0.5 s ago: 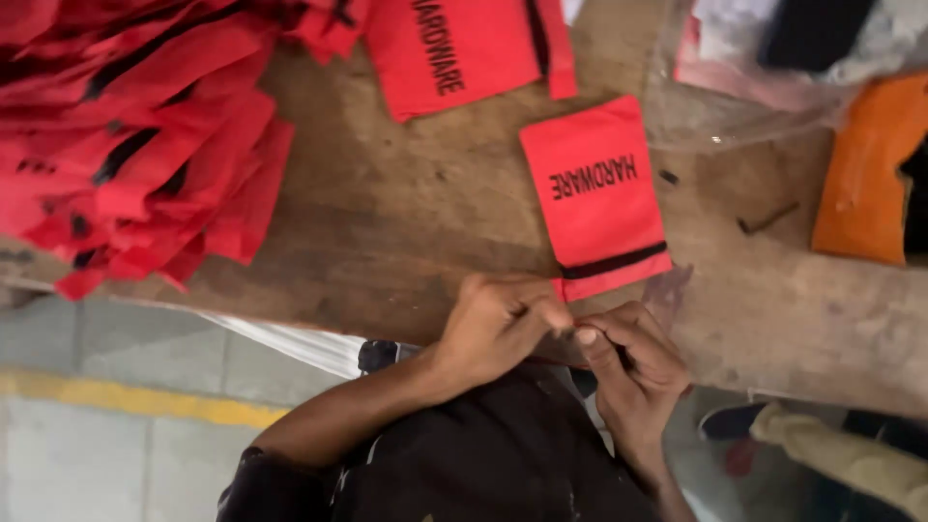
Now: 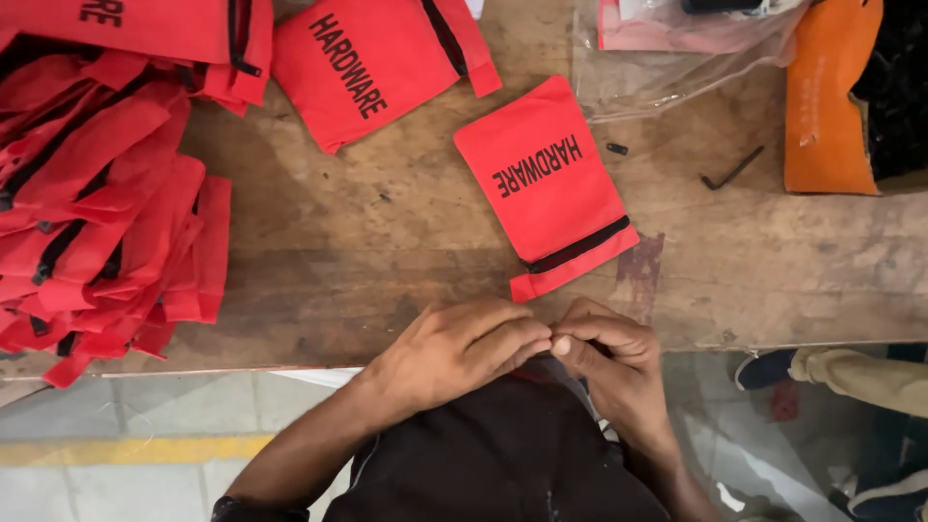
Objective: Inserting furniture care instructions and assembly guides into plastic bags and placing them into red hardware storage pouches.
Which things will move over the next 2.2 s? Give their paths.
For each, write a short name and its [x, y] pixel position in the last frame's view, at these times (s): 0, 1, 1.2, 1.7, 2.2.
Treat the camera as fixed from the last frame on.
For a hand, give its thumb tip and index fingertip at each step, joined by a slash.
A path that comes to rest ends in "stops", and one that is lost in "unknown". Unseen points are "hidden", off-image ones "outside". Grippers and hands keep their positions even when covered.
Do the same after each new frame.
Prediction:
red HARDWARE zipper pouch: [545, 186] [559, 193] [562, 196] [562, 182] [568, 176]
thin red ribbon strip: hidden [559, 359] [553, 351] [536, 332] [536, 330]
left hand: [540, 353]/[540, 332] [540, 299]/[532, 266] [554, 304]/[560, 285] [578, 291]/[595, 267] [578, 287]/[588, 269]
right hand: [560, 343]/[552, 338] [592, 292]/[583, 284] [614, 270]/[604, 261] [620, 246]/[609, 242] [619, 245]/[607, 242]

